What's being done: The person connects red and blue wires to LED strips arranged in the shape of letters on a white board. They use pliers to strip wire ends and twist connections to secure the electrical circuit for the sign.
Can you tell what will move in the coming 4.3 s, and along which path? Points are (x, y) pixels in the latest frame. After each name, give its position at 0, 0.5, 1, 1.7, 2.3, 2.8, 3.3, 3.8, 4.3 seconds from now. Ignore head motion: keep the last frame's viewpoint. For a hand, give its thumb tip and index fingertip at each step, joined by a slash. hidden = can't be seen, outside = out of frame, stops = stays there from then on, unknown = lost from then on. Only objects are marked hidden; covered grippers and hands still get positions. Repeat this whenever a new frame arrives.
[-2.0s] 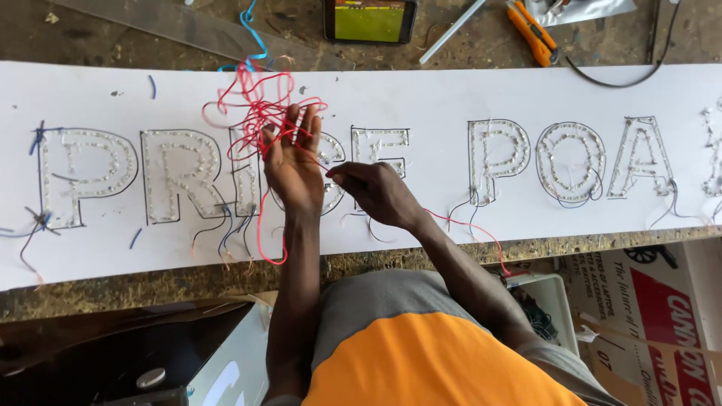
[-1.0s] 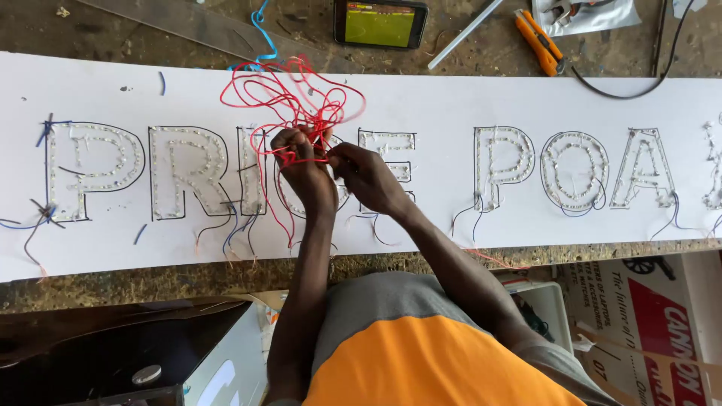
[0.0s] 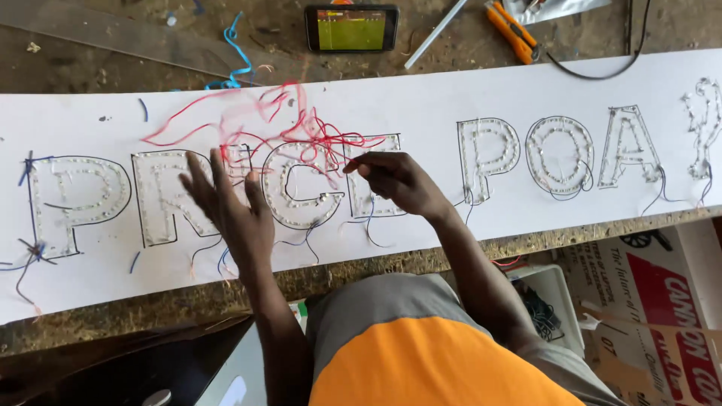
long red wire: (288, 130) (277, 157) (230, 132) (234, 121) (216, 133) (220, 137) (207, 131) (155, 130) (146, 126)
left hand: (249, 175)/(212, 150) (272, 170)/(294, 153) (237, 144)/(243, 130) (228, 155)/(251, 132) (231, 167)/(233, 166) (224, 169)/(244, 163) (220, 162)/(231, 157) (169, 172)/(173, 162) (185, 188)/(197, 160)
right hand: (360, 171)/(346, 175) (318, 202)/(324, 212) (296, 193)/(294, 198) (314, 182)/(314, 192) (307, 197)/(309, 208) (309, 198)/(317, 208) (286, 193)/(298, 203) (344, 203)/(349, 208) (316, 200)/(322, 210)

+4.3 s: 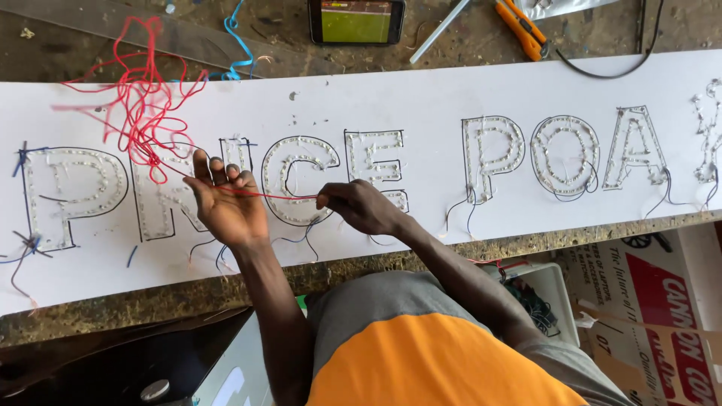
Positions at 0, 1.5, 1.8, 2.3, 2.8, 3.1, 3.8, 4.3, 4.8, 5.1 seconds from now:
long red wire: (147, 118) (153, 127) (152, 127) (150, 128) (150, 128) (148, 129) (150, 128) (150, 128) (95, 86) (99, 86)
left hand: (186, 182)/(198, 153) (240, 180)/(258, 154) (238, 180)/(256, 154) (237, 180)/(254, 155) (237, 182)/(253, 158) (272, 175)/(284, 154) (292, 173)/(298, 158) (275, 175)/(287, 159) (168, 162)/(182, 143) (257, 155)/(276, 134)
right hand: (319, 198)/(325, 208) (325, 194)/(326, 204) (325, 196)/(323, 203) (322, 197)/(322, 205) (323, 199)/(323, 206) (320, 190)/(324, 201) (323, 187)/(324, 196) (324, 186)/(325, 197) (349, 194)/(352, 201) (370, 166)/(366, 173)

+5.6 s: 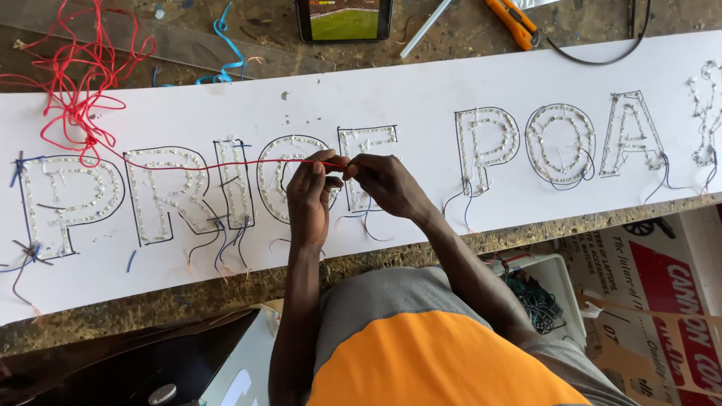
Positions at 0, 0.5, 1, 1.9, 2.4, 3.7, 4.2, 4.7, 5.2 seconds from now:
long red wire: (85, 99) (83, 99) (77, 98) (202, 129) (126, 180) (188, 183) (198, 175) (211, 144) (200, 129)
left hand: (319, 164)/(331, 151) (333, 163)/(347, 155) (328, 158)/(341, 162) (336, 148)/(358, 155) (142, 165)/(145, 159) (313, 157)/(334, 151) (314, 158)/(341, 143) (226, 138)/(251, 144) (355, 161)/(369, 157)
right hand: (348, 169)/(350, 182) (347, 170)/(352, 186) (342, 173)/(344, 187) (350, 175)/(353, 185) (381, 194)/(381, 205) (354, 182)/(355, 195) (399, 171)/(393, 184) (381, 187)/(385, 202) (373, 183)/(381, 197)

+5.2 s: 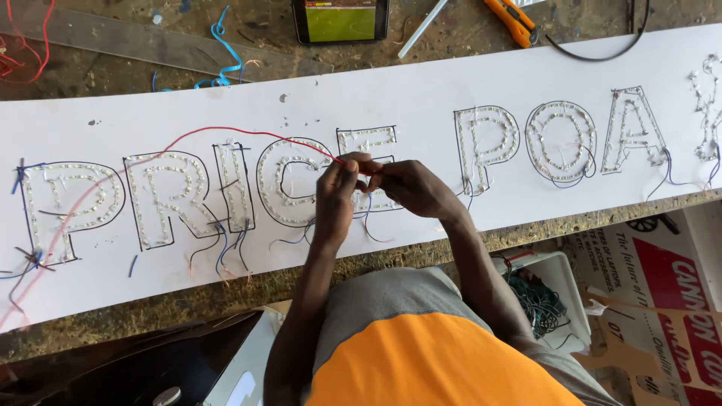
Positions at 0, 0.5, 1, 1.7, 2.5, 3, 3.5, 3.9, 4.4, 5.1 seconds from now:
long red wire: (197, 131) (182, 128) (162, 134) (285, 86) (230, 211) (200, 183) (233, 136) (236, 186) (240, 182) (213, 114)
left hand: (354, 160)/(368, 156) (256, 136)/(266, 125) (194, 125)/(204, 111) (264, 134)/(282, 110) (186, 161)/(204, 127) (287, 159)/(307, 153) (254, 130)/(269, 105) (429, 190)/(444, 189) (415, 189)/(434, 190) (337, 193)/(347, 166)
right hand: (372, 181)/(381, 196) (382, 185)/(376, 198) (414, 185)/(406, 194) (413, 170)/(413, 186) (453, 184)/(446, 194) (379, 196)/(379, 206) (487, 198)/(479, 208) (441, 224)/(440, 234) (519, 270)/(516, 281) (378, 201)/(375, 206)

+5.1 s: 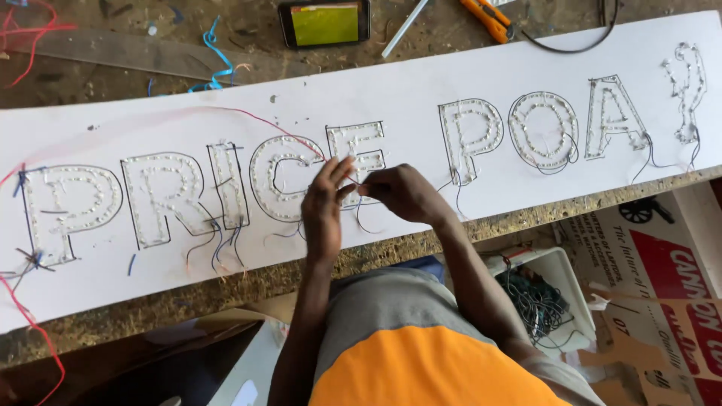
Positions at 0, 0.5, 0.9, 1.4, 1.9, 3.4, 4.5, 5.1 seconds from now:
long red wire: (203, 109) (199, 91) (116, 304) (179, 105) (127, 242) (266, 159) (457, 126) (452, 144)
left hand: (324, 181)/(335, 158) (319, 180)/(326, 178) (221, 167)/(199, 160) (292, 174)/(306, 173) (270, 167)/(297, 146) (433, 186)/(436, 182) (492, 69)/(489, 76) (510, 71)/(509, 76)
right hand: (366, 190)/(364, 196) (363, 189)/(364, 197) (409, 188)/(401, 196) (354, 199)/(343, 201) (403, 179)/(396, 187) (442, 181)/(444, 183) (554, 104)/(545, 86) outside

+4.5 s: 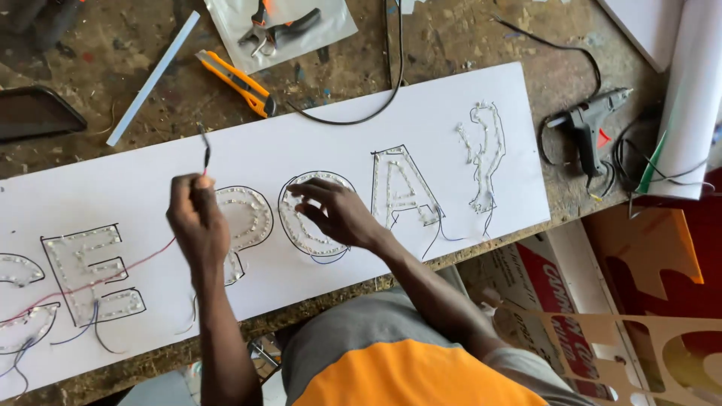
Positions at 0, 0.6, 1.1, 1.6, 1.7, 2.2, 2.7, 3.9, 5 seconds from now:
long red wire: (130, 268) (91, 308) (6, 379) outside outside outside outside outside outside
pliers with black and orange handles: (271, 32) (263, 12) (234, 206) (162, 250) (152, 251) (161, 249) (150, 251) (122, 276) (162, 233)
left hand: (200, 181)/(208, 183) (205, 193)/(217, 191) (177, 229)/(179, 221) (116, 274)/(117, 273) (100, 276)/(103, 277) (118, 267)/(117, 264) (106, 264)/(105, 262) (116, 264)/(124, 272) (100, 256)/(109, 242)
right hand: (297, 208)/(286, 188) (289, 37)/(273, 16) (205, 230)/(198, 192) (160, 260)/(152, 241) (155, 261)/(151, 242) (173, 258)/(164, 233) (161, 264)/(149, 243) (124, 283)/(141, 280) (164, 243)/(157, 228)

